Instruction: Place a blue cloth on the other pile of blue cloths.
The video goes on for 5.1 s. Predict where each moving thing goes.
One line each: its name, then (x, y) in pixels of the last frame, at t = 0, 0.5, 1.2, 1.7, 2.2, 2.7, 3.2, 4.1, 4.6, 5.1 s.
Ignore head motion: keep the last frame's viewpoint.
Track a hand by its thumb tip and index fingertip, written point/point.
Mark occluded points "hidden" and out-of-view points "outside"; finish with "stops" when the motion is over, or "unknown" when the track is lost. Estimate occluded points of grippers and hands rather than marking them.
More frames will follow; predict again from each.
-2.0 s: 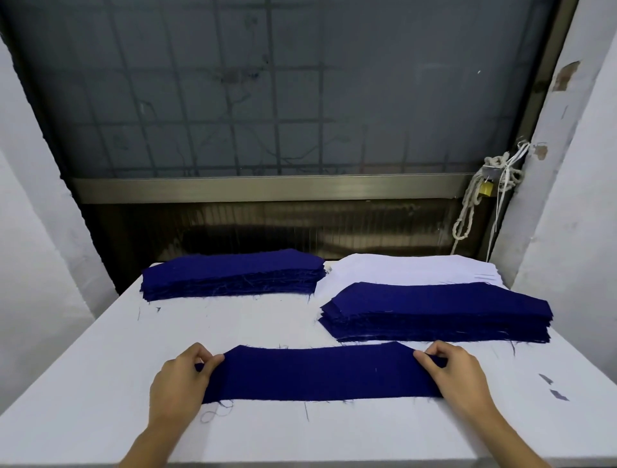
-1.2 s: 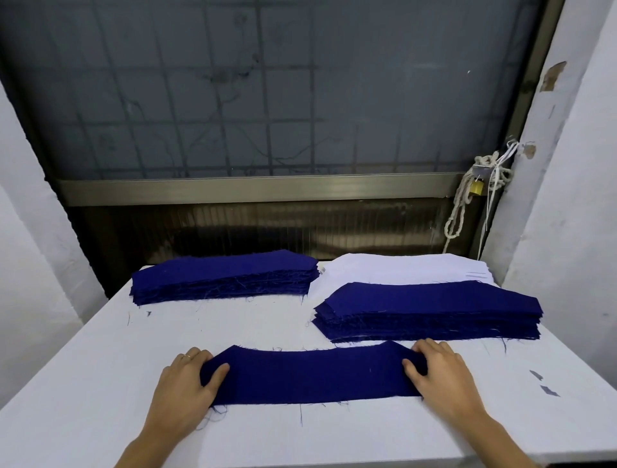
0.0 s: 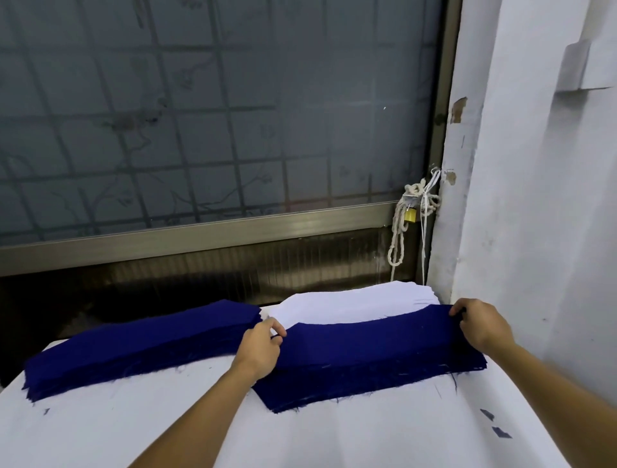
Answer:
blue cloth piece: (149, 333) (149, 333) (149, 333) (149, 333) (149, 333) (136, 330) (139, 331) (166, 319) (177, 301) (203, 309)
left hand: (273, 336)/(282, 335) (267, 351)/(277, 351) (210, 320)/(208, 312) (202, 317)/(206, 312) (184, 318)/(180, 317) (183, 315)/(187, 307) (188, 325)/(192, 305) (128, 321)/(127, 316) (83, 297)/(88, 294) (73, 305)/(85, 303)
right hand: (475, 319)/(453, 317) (461, 328)/(445, 324) (341, 313)/(332, 313) (257, 310)/(247, 314) (229, 308)/(221, 310) (218, 307)/(216, 300) (206, 313)/(203, 300) (224, 293)/(224, 290) (264, 277)/(263, 271) (309, 276)/(304, 278)

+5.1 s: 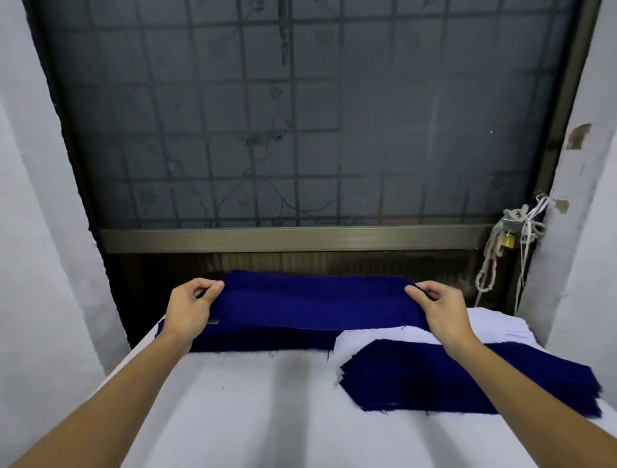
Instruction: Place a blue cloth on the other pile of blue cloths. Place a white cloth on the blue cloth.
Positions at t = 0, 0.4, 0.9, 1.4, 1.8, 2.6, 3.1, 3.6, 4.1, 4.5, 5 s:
blue cloth piece: (316, 302) (343, 396) (351, 467) (351, 465) outside stops
white cloth piece: (477, 323) (477, 323) (477, 323) (477, 323) (477, 323) (433, 321) (425, 319) (396, 319) (374, 326) (341, 275) (324, 305)
left hand: (216, 282)/(222, 282) (237, 368)/(227, 386) (239, 438)/(225, 456) (241, 437)/(231, 441) (301, 364)/(297, 368) (339, 305)/(347, 304) (366, 279)/(376, 278) (369, 274)/(354, 282) (336, 269)/(329, 275) (269, 224)/(270, 239) (236, 265)/(242, 279)
right hand: (410, 287)/(404, 289) (435, 377)/(441, 392) (452, 432)/(469, 450) (467, 442)/(468, 445) (452, 401)/(446, 395) (439, 373)/(432, 370) (391, 329)/(398, 308) (387, 285)/(390, 256) (336, 284)/(345, 298) (377, 291)/(384, 307) (413, 315)/(430, 341)

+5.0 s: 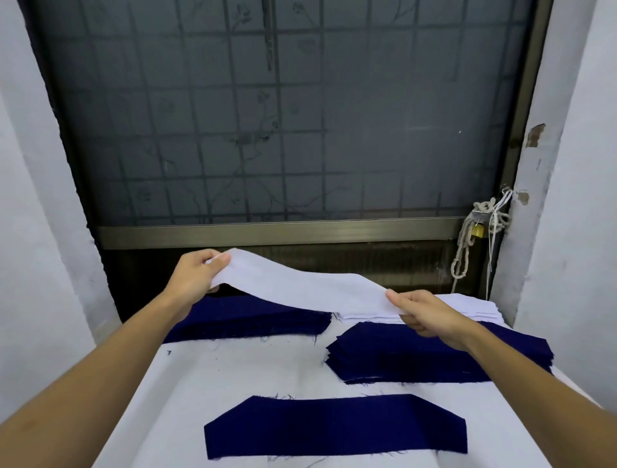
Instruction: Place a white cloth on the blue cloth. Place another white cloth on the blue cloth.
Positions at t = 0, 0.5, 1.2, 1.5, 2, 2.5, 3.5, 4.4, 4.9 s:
white cloth piece: (308, 289) (330, 358) (333, 427) (334, 426) (340, 422) stops
white cloth piece: (458, 303) (458, 303) (458, 303) (458, 303) (458, 303) (458, 303) (400, 261) (410, 269) (413, 268)
left hand: (228, 252)/(234, 266) (243, 334)/(247, 345) (234, 407)/(236, 410) (241, 408)/(240, 412) (265, 378)/(266, 363) (343, 290)/(343, 293) (355, 291)/(351, 293) (377, 303)/(372, 300) (380, 298)/(373, 293)
right hand: (385, 293)/(401, 316) (410, 349)/(415, 366) (427, 406)/(427, 397) (435, 410)/(430, 404) (432, 390)/(423, 384) (403, 305)/(399, 303) (388, 303)/(388, 304) (383, 301)/(385, 288) (389, 301)/(392, 295)

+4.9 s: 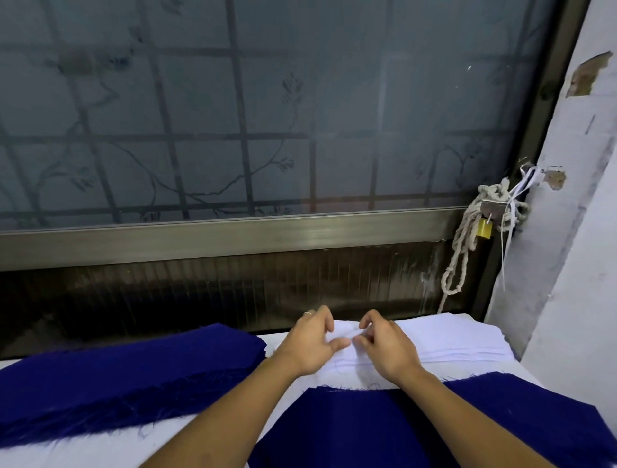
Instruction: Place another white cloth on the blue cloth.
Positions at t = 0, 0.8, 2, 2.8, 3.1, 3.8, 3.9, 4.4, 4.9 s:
white cloth piece: (405, 331) (405, 332) (367, 332) (370, 304) (319, 309) (244, 462) outside outside outside
left hand: (343, 334)/(332, 326) (334, 325)/(333, 318) (290, 327)/(301, 312) (278, 264)/(276, 276) (197, 267)/(191, 283) outside outside outside outside
right hand: (356, 334)/(360, 324) (346, 323)/(348, 323) (358, 310)/(357, 304) (377, 299)/(374, 306) (391, 315)/(392, 325) (402, 453)/(397, 452) outside outside outside

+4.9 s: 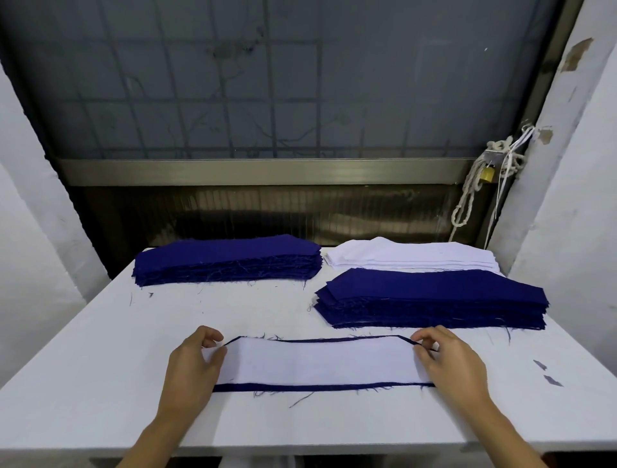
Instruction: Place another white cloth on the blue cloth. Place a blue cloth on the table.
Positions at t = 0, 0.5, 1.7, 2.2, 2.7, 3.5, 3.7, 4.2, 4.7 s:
blue cloth piece: (228, 251) (228, 251) (231, 248) (232, 242) (237, 244) (282, 254) (296, 289) (315, 360) (318, 360)
left hand: (220, 349)/(220, 343) (221, 335)/(219, 319) (224, 246)/(222, 243) (244, 248)/(245, 225) (202, 247)/(200, 243) (195, 239)/(194, 246) (208, 271)/(202, 285) (223, 334)/(211, 353) (217, 338)/(204, 357)
right hand: (419, 347)/(413, 343) (416, 333)/(406, 330) (271, 237)/(272, 229) (254, 233)/(249, 232) (282, 228)/(282, 229) (362, 238)/(356, 242) (379, 273)/(379, 282) (401, 331)/(405, 340) (413, 333)/(409, 334)

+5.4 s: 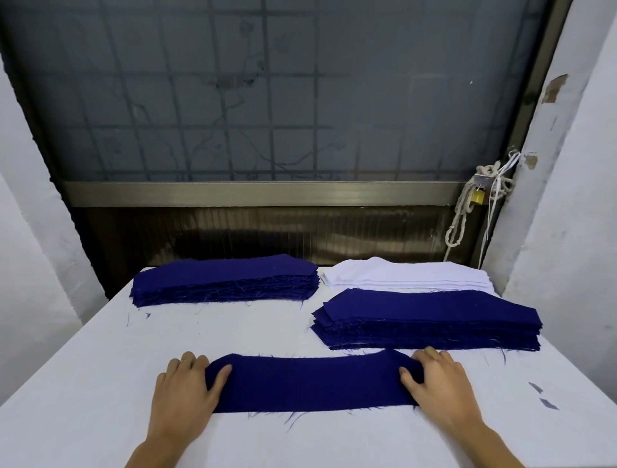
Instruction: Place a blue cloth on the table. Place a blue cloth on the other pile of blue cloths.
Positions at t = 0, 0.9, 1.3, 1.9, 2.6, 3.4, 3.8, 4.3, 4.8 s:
blue cloth piece: (315, 383) (410, 297) (413, 311) (408, 310) (434, 310) stops
blue cloth piece: (227, 269) (227, 269) (227, 269) (227, 269) (227, 269) (226, 264) (245, 265) (243, 251) (270, 259)
left hand: (224, 368)/(205, 385) (330, 273)/(340, 271) (328, 296)/(341, 298) (322, 287)/(323, 285) (251, 263)/(249, 259) (252, 256)/(250, 259) (225, 263)/(221, 257) (179, 242)/(180, 242) (192, 237)/(190, 256)
right hand: (401, 366)/(408, 365) (526, 291)/(517, 277) (525, 305)/(510, 303) (491, 289)/(481, 288) (321, 262)/(313, 265) (257, 260)/(255, 251) (275, 254)/(275, 255) (304, 240)/(302, 243) (343, 246)/(343, 252)

